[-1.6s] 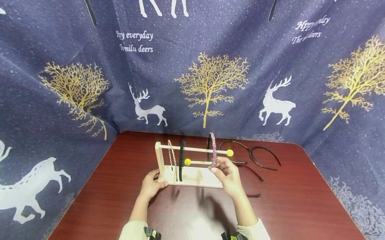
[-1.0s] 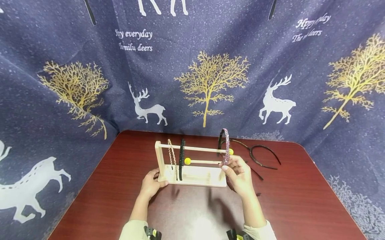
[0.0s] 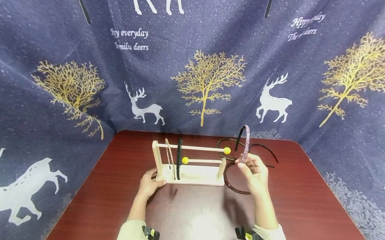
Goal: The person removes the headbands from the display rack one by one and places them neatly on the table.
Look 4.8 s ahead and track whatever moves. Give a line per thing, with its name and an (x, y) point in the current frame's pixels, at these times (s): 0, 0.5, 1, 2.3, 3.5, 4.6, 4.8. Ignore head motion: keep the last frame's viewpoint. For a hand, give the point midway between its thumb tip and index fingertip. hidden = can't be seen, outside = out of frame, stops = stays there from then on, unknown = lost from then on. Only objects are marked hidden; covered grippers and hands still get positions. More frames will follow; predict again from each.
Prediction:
pink glittery headband: (246, 141) (257, 148) (266, 155) (277, 171) (276, 176) stops
right hand: (241, 161) (251, 168) (261, 173) (271, 183) (265, 186) stops

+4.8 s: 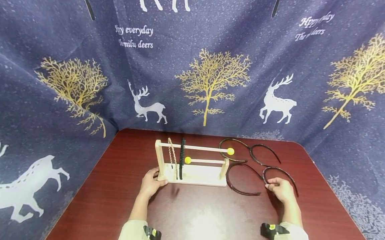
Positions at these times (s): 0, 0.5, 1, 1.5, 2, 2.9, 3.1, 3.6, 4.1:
right hand: (268, 185) (268, 184) (262, 181) (256, 181) (247, 179) (226, 175) (220, 175) (204, 175) (191, 174)

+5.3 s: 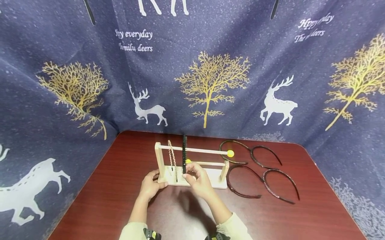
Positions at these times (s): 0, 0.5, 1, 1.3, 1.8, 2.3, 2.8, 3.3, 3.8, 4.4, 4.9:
black ridged headband: (185, 153) (199, 148) (219, 146) (229, 146) (241, 146) (252, 147) (268, 152) (282, 156) (295, 161) (304, 163) (315, 166)
right hand: (184, 175) (200, 172) (217, 170) (225, 170) (236, 170) (246, 172) (261, 176) (275, 179) (289, 181) (298, 181) (307, 181)

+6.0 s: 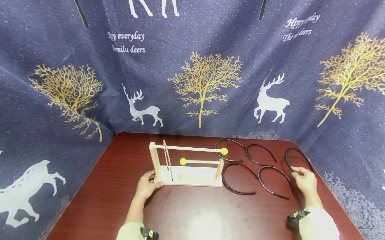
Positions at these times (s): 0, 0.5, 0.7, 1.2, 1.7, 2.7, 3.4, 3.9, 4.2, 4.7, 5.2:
black ridged headband: (297, 157) (295, 160) (295, 161) (294, 161) stops
right hand: (294, 172) (291, 173) (290, 173) (290, 172) (287, 171) (246, 173) (211, 176) (193, 176) (184, 175) (172, 169) (171, 171)

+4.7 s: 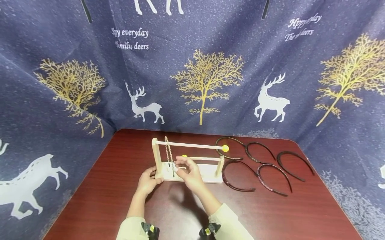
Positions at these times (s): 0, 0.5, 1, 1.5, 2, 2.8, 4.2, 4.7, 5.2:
beige twisted headband: (169, 152) (170, 152) (181, 145) (208, 138) (228, 135) (256, 140) (305, 168) (311, 179) (314, 186)
right hand: (174, 165) (173, 167) (183, 163) (206, 159) (226, 156) (251, 161) (295, 183) (303, 193) (307, 200)

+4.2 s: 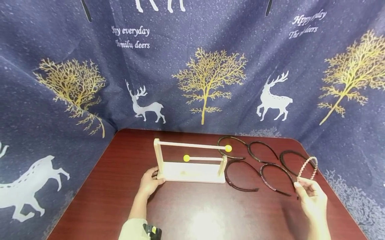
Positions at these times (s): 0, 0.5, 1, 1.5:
beige twisted headband: (309, 168) (315, 178) (318, 185) (315, 191)
right hand: (299, 182) (307, 193) (311, 200) (309, 204)

